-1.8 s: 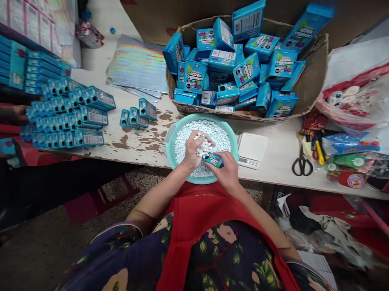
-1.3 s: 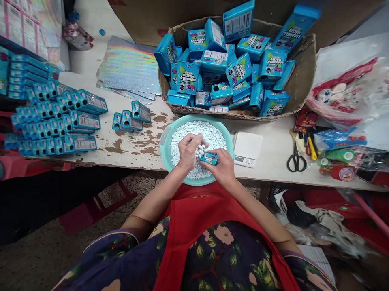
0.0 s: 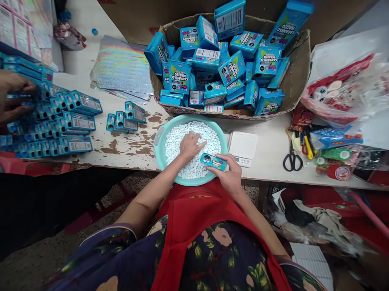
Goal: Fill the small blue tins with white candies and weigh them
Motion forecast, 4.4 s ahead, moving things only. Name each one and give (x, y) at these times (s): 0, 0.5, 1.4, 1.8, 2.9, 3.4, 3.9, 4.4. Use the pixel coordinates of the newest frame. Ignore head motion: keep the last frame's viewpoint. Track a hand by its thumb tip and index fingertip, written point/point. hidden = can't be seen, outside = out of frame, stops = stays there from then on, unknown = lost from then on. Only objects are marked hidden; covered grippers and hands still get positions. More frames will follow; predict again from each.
small blue candy tin: (213, 162) (206, 161) (203, 158) (206, 160) (211, 161) (211, 158) (219, 157) (202, 156)
left hand: (204, 141)/(200, 138) (193, 139)/(191, 143) (193, 140)/(192, 144) (195, 139)/(194, 144) (190, 130)/(188, 138) (208, 151)/(209, 142) (197, 142)/(191, 150) (184, 129)/(186, 144)
right hand: (208, 166)/(216, 156) (200, 163)/(206, 155) (197, 162)/(203, 155) (199, 163)/(205, 155) (205, 165)/(212, 156) (206, 162)/(213, 153) (212, 160)/(220, 152) (197, 159)/(199, 152)

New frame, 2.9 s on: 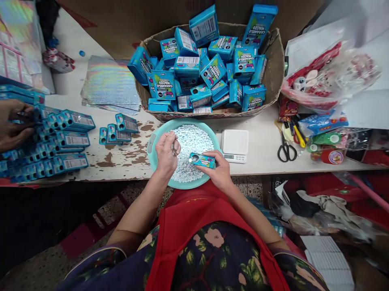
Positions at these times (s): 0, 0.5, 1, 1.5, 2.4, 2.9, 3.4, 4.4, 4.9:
small blue candy tin: (202, 161) (202, 159) (210, 156) (193, 158) (243, 142) (242, 142) (242, 142) (240, 144) (217, 155)
small blue candy tin: (164, 86) (164, 86) (164, 86) (164, 86) (194, 140) (212, 173) (236, 175) (267, 156) (267, 156)
left hand: (177, 134)/(177, 141) (199, 152)/(199, 143) (189, 145)/(184, 154) (170, 133)/(175, 148) unknown
right hand: (197, 166)/(203, 156) (198, 163)/(204, 154) (204, 160)/(210, 151) (189, 161)/(191, 154) (242, 147)/(253, 138) (208, 174)/(213, 165) (231, 177)/(238, 170) (232, 149)/(241, 141) (215, 159)/(220, 148)

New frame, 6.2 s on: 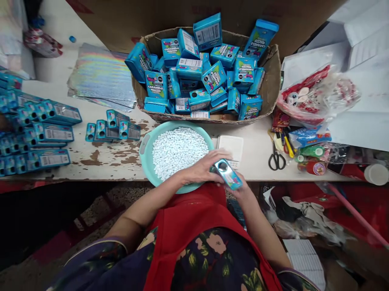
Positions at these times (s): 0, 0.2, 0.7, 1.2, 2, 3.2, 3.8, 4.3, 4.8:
small blue candy tin: (227, 175) (219, 165) (212, 164) (192, 167) (193, 170) (192, 170) (204, 170) (189, 167) (189, 167)
left hand: (223, 180)/(227, 158) (220, 175)/(219, 161) (196, 150)/(193, 149) (175, 147)/(176, 151) (176, 142)/(178, 145) (175, 147)/(180, 157) (191, 151)/(188, 152) (171, 148)/(167, 149) (170, 144)/(173, 155)
right hand: (234, 162)/(221, 165) (234, 169)/(226, 159) (210, 168)/(217, 159) (190, 170)/(193, 162) (188, 171)/(190, 161) (190, 177)/(194, 166) (201, 173)/(207, 163) (184, 170)/(186, 161) (183, 172)/(187, 161)

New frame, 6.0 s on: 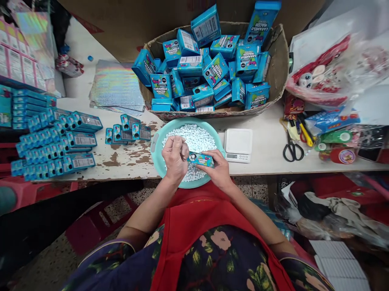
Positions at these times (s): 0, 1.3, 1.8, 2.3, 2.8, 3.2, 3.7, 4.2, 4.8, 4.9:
small blue candy tin: (200, 159) (249, 136) (249, 136) (249, 137) (207, 151) (205, 147) (247, 140) stops
small blue candy tin: (203, 95) (211, 165) (266, 163) (270, 152) stops
left hand: (179, 135)/(183, 143) (206, 162)/(209, 151) (199, 150)/(199, 149) (191, 133)/(191, 141) (185, 121)/(194, 139) (173, 121)/(186, 127) (189, 136)/(187, 140) (199, 152)/(198, 153) (202, 146)/(203, 145) (211, 144)/(213, 138)
right hand: (198, 165)/(203, 154) (209, 173)/(211, 158) (262, 166)/(274, 164) (247, 145)/(264, 138) (207, 154)/(209, 145) (204, 152)/(208, 143) (244, 143)/(252, 138) (271, 160)/(278, 155) (265, 161)/(266, 158) (268, 161)/(274, 157)

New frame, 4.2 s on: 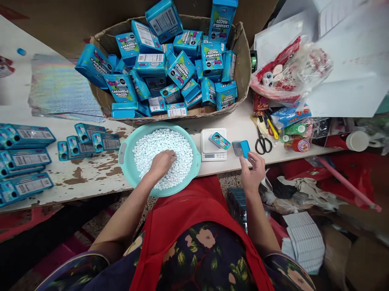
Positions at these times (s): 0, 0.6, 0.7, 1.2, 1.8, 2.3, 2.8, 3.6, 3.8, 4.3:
small blue candy tin: (219, 141) (219, 141) (219, 141) (169, 134) (94, 165) stops
small blue candy tin: (241, 149) (241, 149) (241, 149) (249, 148) (209, 156) (191, 171) (192, 163) (171, 171) stops
left hand: (175, 157)/(175, 158) (176, 152)/(178, 150) (185, 148)/(188, 142) (166, 146)/(160, 134) (115, 162)/(97, 160) (168, 157)/(170, 146) unknown
right hand: (242, 159)/(248, 153) (237, 161)/(239, 157) (240, 160)/(245, 155) (247, 150)/(258, 148) (212, 161)/(214, 153) (191, 175)/(195, 161) (187, 166)/(195, 157) (164, 174)/(168, 165) stops

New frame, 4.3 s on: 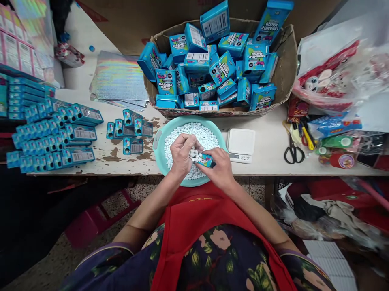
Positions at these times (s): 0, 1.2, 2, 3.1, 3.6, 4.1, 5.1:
small blue candy tin: (203, 159) (205, 155) (212, 157) (206, 157) (205, 158) (204, 158) (251, 139)
left hand: (194, 136)/(194, 144) (185, 132)/(193, 134) (192, 139)/(190, 144) (189, 134)/(189, 136) (199, 134)/(199, 139) (197, 136)/(197, 141) (209, 102)/(210, 95)
right hand: (197, 162)/(202, 155) (202, 161)/(205, 151) (209, 160)/(214, 152) (200, 160)/(203, 153) (199, 160)/(201, 153) (197, 161)/(201, 153) (247, 141)/(254, 136)

